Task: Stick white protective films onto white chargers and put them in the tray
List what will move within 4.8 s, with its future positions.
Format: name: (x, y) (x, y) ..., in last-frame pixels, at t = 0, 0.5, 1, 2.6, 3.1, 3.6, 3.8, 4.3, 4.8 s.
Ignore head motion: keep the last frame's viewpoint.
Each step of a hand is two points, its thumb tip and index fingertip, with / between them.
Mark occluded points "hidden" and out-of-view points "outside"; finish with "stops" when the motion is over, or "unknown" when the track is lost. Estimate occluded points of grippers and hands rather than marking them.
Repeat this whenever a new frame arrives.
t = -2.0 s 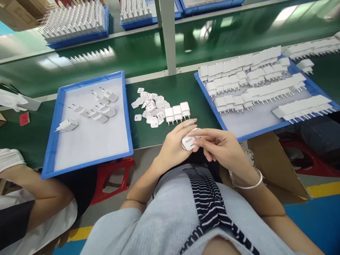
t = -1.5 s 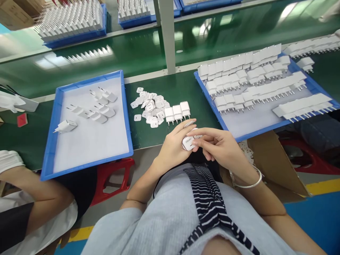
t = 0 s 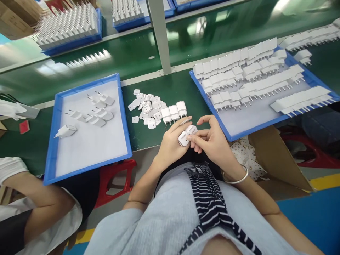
pair of white chargers: (188, 135) (186, 136) (184, 139) (103, 149) stops
pair of white chargers: (282, 106) (282, 106) (282, 106) (288, 98) (282, 160) (194, 200) (162, 189) (118, 178) (109, 176)
left hand: (192, 135)/(195, 124) (197, 138)/(196, 122) (192, 139)/(192, 124) (149, 136)/(147, 138) (246, 170)/(245, 122) (196, 202)/(186, 147) (174, 186)/(166, 142) (140, 162)/(142, 147) (143, 170)/(144, 148)
right hand: (186, 135)/(198, 126) (191, 137)/(202, 115) (173, 146)/(184, 117) (269, 98)/(284, 92) (287, 159)/(236, 139) (188, 184)/(189, 150) (164, 166)/(180, 151) (143, 162)/(136, 154) (148, 141)/(148, 139)

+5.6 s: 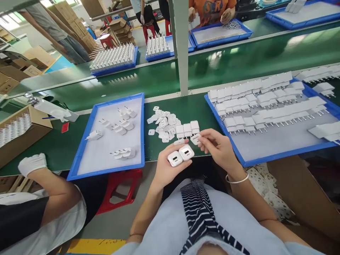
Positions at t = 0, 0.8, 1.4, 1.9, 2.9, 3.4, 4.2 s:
pair of white chargers: (181, 155) (178, 157) (177, 159) (178, 160) (181, 165) (177, 153) (179, 151)
white protective film: (195, 139) (184, 153) (181, 155) (183, 156) (187, 163) (180, 149) (182, 143)
white protective film: hidden hidden hidden hidden (183, 148) (187, 149) (177, 156)
left hand: (193, 162)/(190, 148) (187, 158)/(185, 144) (184, 160)/(183, 146) (185, 160)/(183, 146) (190, 173)/(191, 158) (185, 154)/(182, 142) (185, 151)/(182, 137)
right hand: (198, 139)/(196, 140) (186, 151)/(184, 147) (183, 153)/(182, 148) (183, 155)/(186, 148) (184, 144)/(184, 147) (188, 148)/(187, 145) (178, 156)/(182, 151)

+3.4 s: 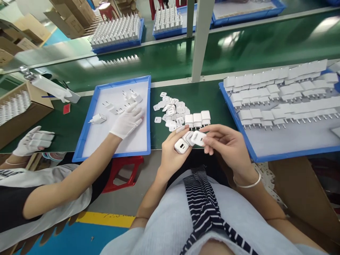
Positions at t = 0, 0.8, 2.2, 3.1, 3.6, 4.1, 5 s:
pair of white chargers: (185, 142) (189, 140) (190, 143) (162, 136) hidden hidden (132, 137)
pair of white chargers: (336, 132) (336, 132) (336, 132) (336, 132) (336, 132) outside (188, 135)
white protective film: (189, 138) (193, 132) (195, 139) (167, 132) hidden hidden hidden
white protective film: (199, 138) (188, 145) (184, 147) (158, 139) hidden hidden hidden
left hand: (194, 144)/(192, 131) (195, 140)/(193, 126) (200, 145)/(197, 130) (166, 140)/(165, 131) unknown
right hand: (201, 137)/(199, 134) (190, 146)/(194, 140) (198, 142)/(205, 142) (203, 144)/(216, 119) (324, 118)/outside (322, 125)/outside (178, 149)/(194, 125)

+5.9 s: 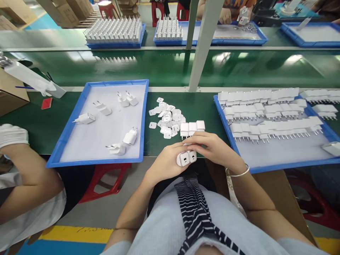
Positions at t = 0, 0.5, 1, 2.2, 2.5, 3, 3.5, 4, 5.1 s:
pair of white chargers: (186, 158) (183, 151) (184, 153) (185, 158) (186, 159) (182, 157) (169, 159) (171, 161) (158, 158)
white protective film: hidden (195, 142) (190, 148) (190, 152) (190, 153) (188, 153) (174, 154) (175, 157) (158, 151)
white protective film: hidden hidden hidden hidden hidden hidden hidden (162, 115) (175, 150)
left hand: (190, 160)/(198, 151) (190, 153)/(188, 138) (189, 154)/(187, 138) (190, 158)/(190, 144) (190, 159)/(190, 144) (193, 158)/(188, 143) (177, 161)/(175, 148) (176, 164)/(176, 151) (153, 164)/(166, 153)
right hand: (190, 145)/(185, 146) (197, 146)/(197, 139) (194, 151)/(192, 142) (192, 154)/(191, 148) (191, 155)/(193, 149) (189, 151)/(190, 145) (177, 124)/(176, 122) (162, 118)/(163, 114) (179, 153)/(174, 148)

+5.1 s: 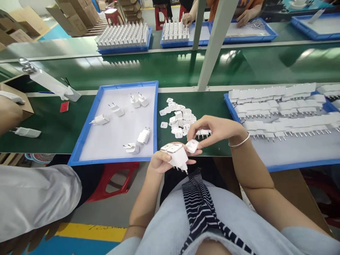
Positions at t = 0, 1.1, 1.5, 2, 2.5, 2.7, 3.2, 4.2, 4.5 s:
pair of white chargers: (176, 154) (199, 157) (200, 158) (199, 157) (198, 152) (199, 151) (196, 151) (198, 153) (198, 154)
white protective film: (175, 147) (206, 157) (206, 158) (206, 156) (203, 148) (203, 145) (200, 142) (202, 144) (202, 145)
white protective film: (192, 146) (208, 148) (212, 150) (211, 144) (214, 140) (217, 146) (207, 151) (199, 157) (200, 157)
left hand: (173, 160)/(183, 150) (212, 171)/(210, 154) (214, 174)/(212, 156) (214, 169)/(210, 151) (208, 155)/(206, 141) (207, 151)/(204, 138) (205, 150)/(203, 137) (206, 154)/(204, 139) (207, 154)/(205, 140)
right hand: (197, 149)/(190, 144) (214, 160)/(200, 151) (214, 154)/(207, 148) (211, 145)/(205, 138) (216, 141)/(218, 143) (217, 148)/(221, 149) (209, 154)/(208, 144) (202, 159)/(199, 151) (203, 161)/(199, 151)

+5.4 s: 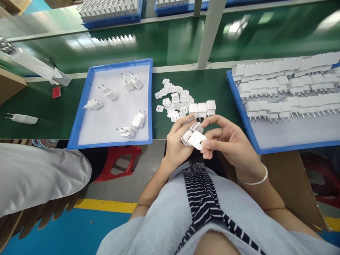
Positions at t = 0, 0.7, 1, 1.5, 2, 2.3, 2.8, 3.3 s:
white protective film: (196, 127) (198, 127) (199, 128) (199, 129) (198, 129) (199, 128) (202, 134) (200, 135)
white protective film: (198, 140) (192, 140) (193, 141) (193, 141) (193, 140) (193, 140) (191, 142) (189, 144)
left hand: (201, 136)/(200, 122) (202, 138)/(201, 123) (204, 139)/(202, 124) (204, 140)/(203, 124) (201, 138)/(203, 124) (201, 138)/(203, 124) (207, 139)/(207, 125) (201, 139)/(203, 127)
right hand: (199, 141)/(203, 128) (195, 142)/(195, 135) (196, 143)/(199, 138) (195, 142)/(198, 138) (194, 143)/(197, 138) (193, 143)/(198, 138) (203, 133)/(198, 127) (192, 144)/(196, 131)

